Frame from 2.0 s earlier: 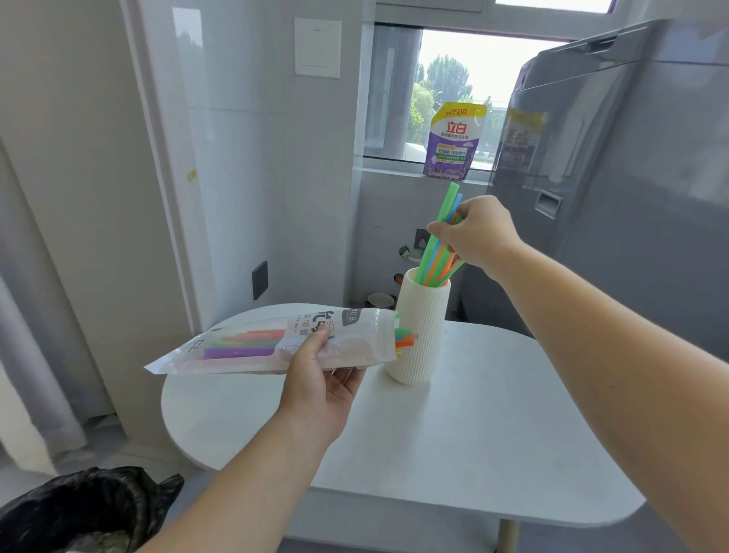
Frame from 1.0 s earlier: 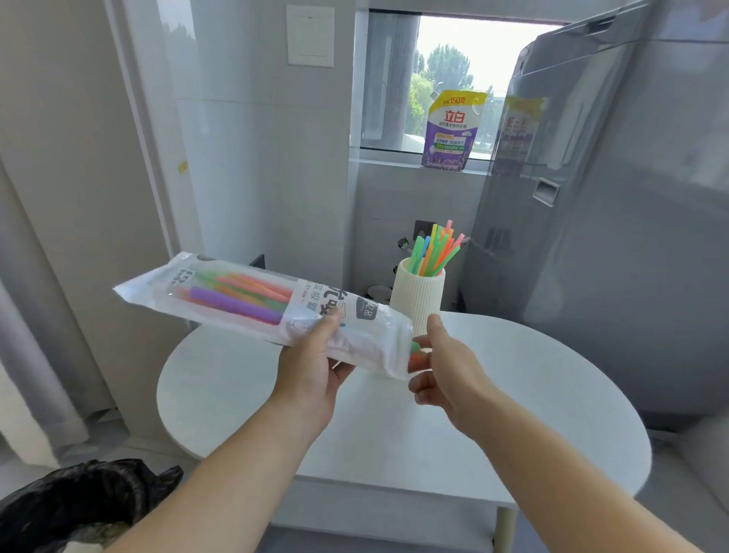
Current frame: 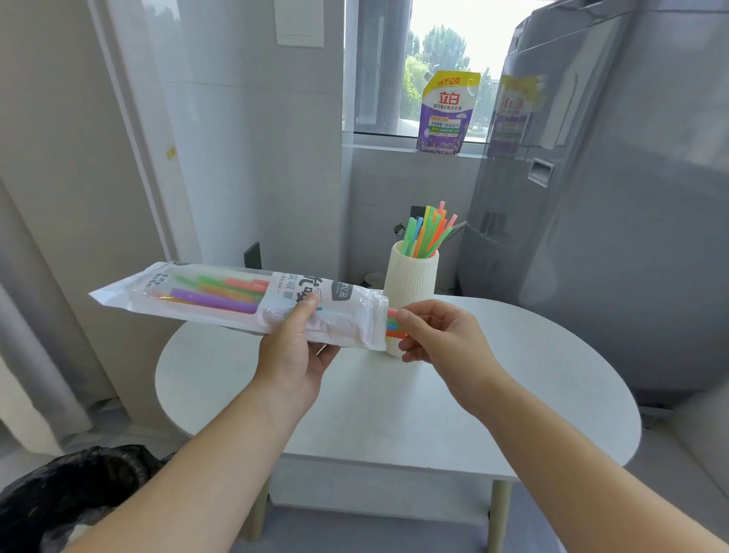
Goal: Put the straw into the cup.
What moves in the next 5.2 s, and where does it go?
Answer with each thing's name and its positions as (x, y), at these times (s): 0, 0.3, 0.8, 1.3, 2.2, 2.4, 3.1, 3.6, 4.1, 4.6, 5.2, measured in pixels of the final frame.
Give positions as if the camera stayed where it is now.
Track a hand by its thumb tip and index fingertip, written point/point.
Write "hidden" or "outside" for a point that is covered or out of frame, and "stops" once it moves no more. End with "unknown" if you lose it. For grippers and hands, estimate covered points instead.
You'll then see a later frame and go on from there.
translucent plastic straw bag: (251, 303) (255, 306) (258, 308) (261, 305) (253, 311) (254, 311) (260, 311) (260, 318) (250, 318) (250, 318) (262, 315)
bunch of pink, green and orange straws: hidden hidden hidden (289, 302) (351, 301) (354, 303) (369, 302) (398, 287) (460, 258) (531, 241) (567, 209)
left hand: (319, 294)/(315, 285) (322, 297)/(321, 288) (326, 295)/(326, 285) (328, 294)/(327, 283) (320, 296)/(320, 288) (322, 298)/(319, 290) (327, 297)/(324, 286) (315, 294)/(318, 292) (298, 292)/(304, 288) (302, 288)/(308, 287) (313, 288)/(318, 286)
right hand: (397, 310)/(394, 317) (411, 303)/(406, 308) (406, 304)/(398, 309) (406, 313)/(401, 316) (437, 283)/(435, 292) (419, 296)/(408, 298) (416, 286)/(408, 289) (434, 269)/(424, 275) (482, 236)/(472, 247) (555, 218)/(546, 228) (583, 181)/(580, 190)

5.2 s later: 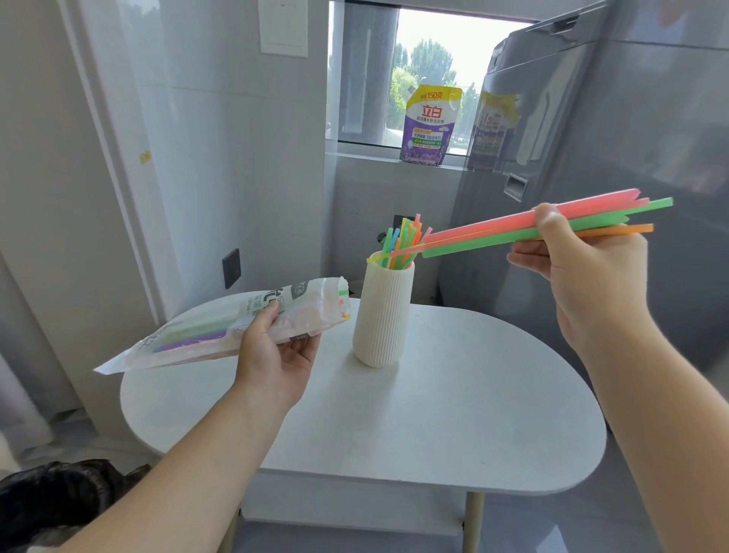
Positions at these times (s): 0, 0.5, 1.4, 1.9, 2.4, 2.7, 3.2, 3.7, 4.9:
translucent plastic straw bag: (233, 326) (220, 323) (226, 323) (228, 323) (229, 322) (230, 321) (230, 321) (230, 321) (223, 311)
bunch of pink, green and orange straws: (531, 228) (538, 203) (441, 190) (436, 192) (415, 213) (403, 231) (398, 241) hidden hidden
right hand: (545, 202)/(542, 210) (540, 175)/(539, 187) (438, 160)/(449, 164) (432, 161)/(445, 169) (404, 196)/(420, 201) (385, 209)/(408, 211) (401, 198)/(415, 152) (400, 210)/(399, 204) (375, 322)/(372, 334)

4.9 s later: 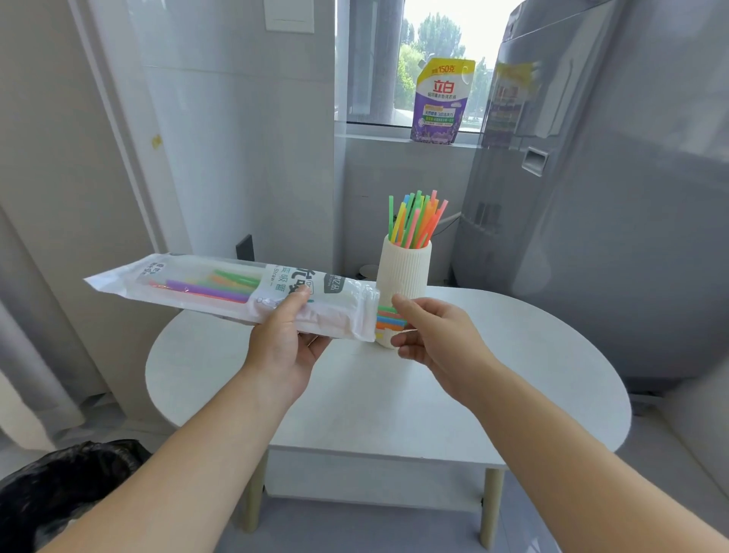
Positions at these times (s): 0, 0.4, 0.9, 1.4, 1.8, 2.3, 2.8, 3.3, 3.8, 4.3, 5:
translucent plastic straw bag: (241, 293) (239, 301) (238, 305) (246, 306) (253, 308) (245, 310) (229, 313) (239, 308) (241, 308) stops
bunch of green, pink and blue straws: (305, 299) (333, 300) (347, 302) (355, 303) (367, 300) (402, 273) (470, 245) (535, 196) (497, 174) (455, 169) (446, 158)
left hand: (313, 288)/(311, 280) (310, 290)/(307, 284) (306, 293)/(304, 285) (312, 293)/(309, 286) (315, 296)/(313, 289) (305, 292)/(303, 288) (288, 287)/(286, 283) (300, 289)/(298, 285) stops
right hand: (393, 301)/(390, 314) (410, 305)/(406, 309) (424, 291)/(415, 305) (404, 288)/(385, 297) (422, 277)/(406, 287) (454, 243)/(437, 257) (519, 210)/(505, 230) (589, 141)/(568, 173) (527, 118)/(521, 158) (463, 107)/(475, 127) (444, 105)/(457, 121)

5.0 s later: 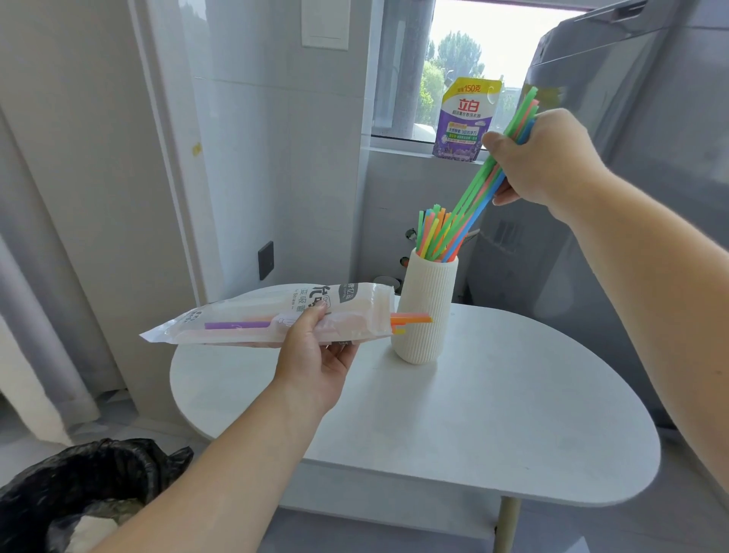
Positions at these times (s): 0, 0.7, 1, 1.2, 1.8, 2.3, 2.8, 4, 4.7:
translucent plastic straw bag: (277, 316) (277, 317) (277, 316) (279, 316) (280, 316) (282, 317) (284, 317) (289, 302) (277, 300)
bunch of green, pink and blue straws: (484, 180) (486, 179) (490, 172) (487, 172) (489, 167) (484, 181) (455, 235) hidden hidden
left hand: (334, 302)/(328, 296) (334, 304)/(329, 296) (334, 304)/(326, 296) (336, 305)/(329, 298) (336, 302)/(332, 296) (339, 304)/(334, 298) (341, 305)/(336, 298) (353, 297)/(350, 287) (345, 301)/(342, 293)
right hand: (488, 129)/(498, 145) (488, 122)/(501, 139) (493, 117)/(502, 134) (492, 115)/(501, 135) (492, 110)/(502, 136) (486, 127)/(494, 142) (450, 197)/(471, 224) (464, 278)/(445, 292) (429, 342)/(422, 346)

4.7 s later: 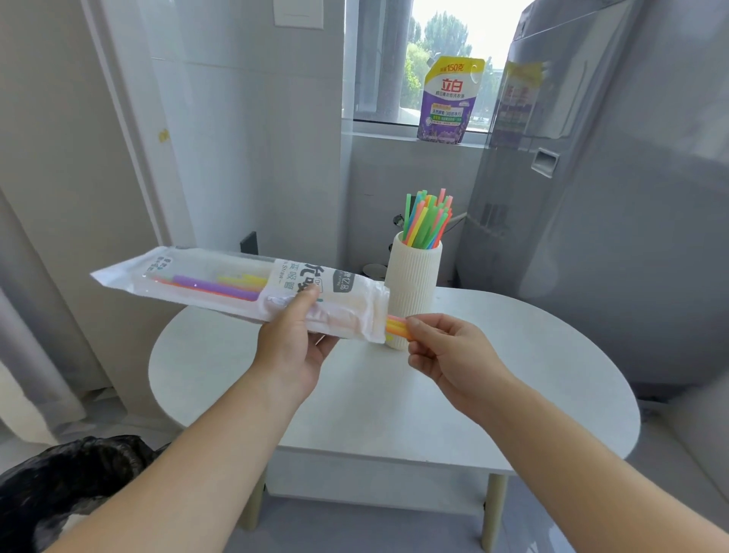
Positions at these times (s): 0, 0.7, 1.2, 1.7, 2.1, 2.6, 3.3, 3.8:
translucent plastic straw bag: (251, 288) (258, 306) (267, 307) (254, 309) (255, 309) stops
bunch of orange, yellow and pink straws: (325, 308) (373, 312) (391, 302) (481, 237) (551, 170) (501, 144) (496, 125) (470, 147)
left hand: (322, 287)/(319, 280) (324, 297)/(322, 291) (335, 299)/(332, 291) (313, 291)/(310, 286) (312, 291)/(308, 286) (315, 291)/(313, 285) stops
right hand: (408, 325)/(401, 329) (425, 305)/(414, 304) (414, 289)/(402, 287) (488, 221)/(478, 227) (554, 151)/(545, 158) (496, 121)/(490, 125) (490, 107)/(490, 107) (465, 130)/(465, 132)

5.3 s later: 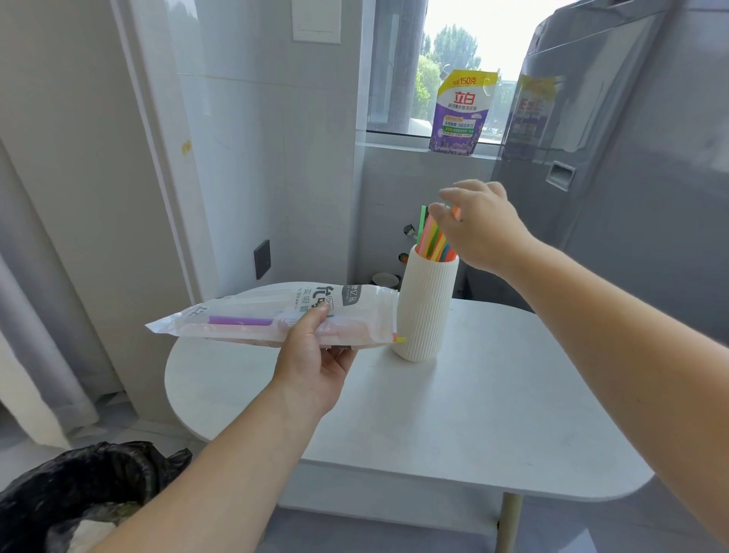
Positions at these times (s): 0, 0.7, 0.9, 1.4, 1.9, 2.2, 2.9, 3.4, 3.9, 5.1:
translucent plastic straw bag: (280, 316) (280, 293) (286, 271) (284, 261) (263, 304) (265, 313) (279, 315) (279, 319) (266, 324) (275, 320)
bunch of pink, orange and yellow straws: hidden (296, 309) (302, 299) (303, 297) (310, 327) (334, 333) (363, 327) (396, 317) (483, 256) (528, 179)
left hand: (337, 304)/(335, 296) (348, 295)/(346, 285) (364, 300)/(355, 279) (364, 300)/(358, 281) (332, 295)/(330, 295) (333, 300)/(329, 301) (346, 300)/(342, 299) (336, 300)/(335, 301) (317, 297)/(322, 297) (331, 299)/(332, 302)
right hand: (435, 202)/(441, 196) (434, 322)/(413, 344) (428, 333)/(398, 341) (413, 357)/(394, 364) (426, 340)/(423, 337) (432, 328)/(431, 326) (423, 310)/(410, 314) (452, 290)/(440, 294) (526, 229)/(514, 234) (554, 137)/(547, 140)

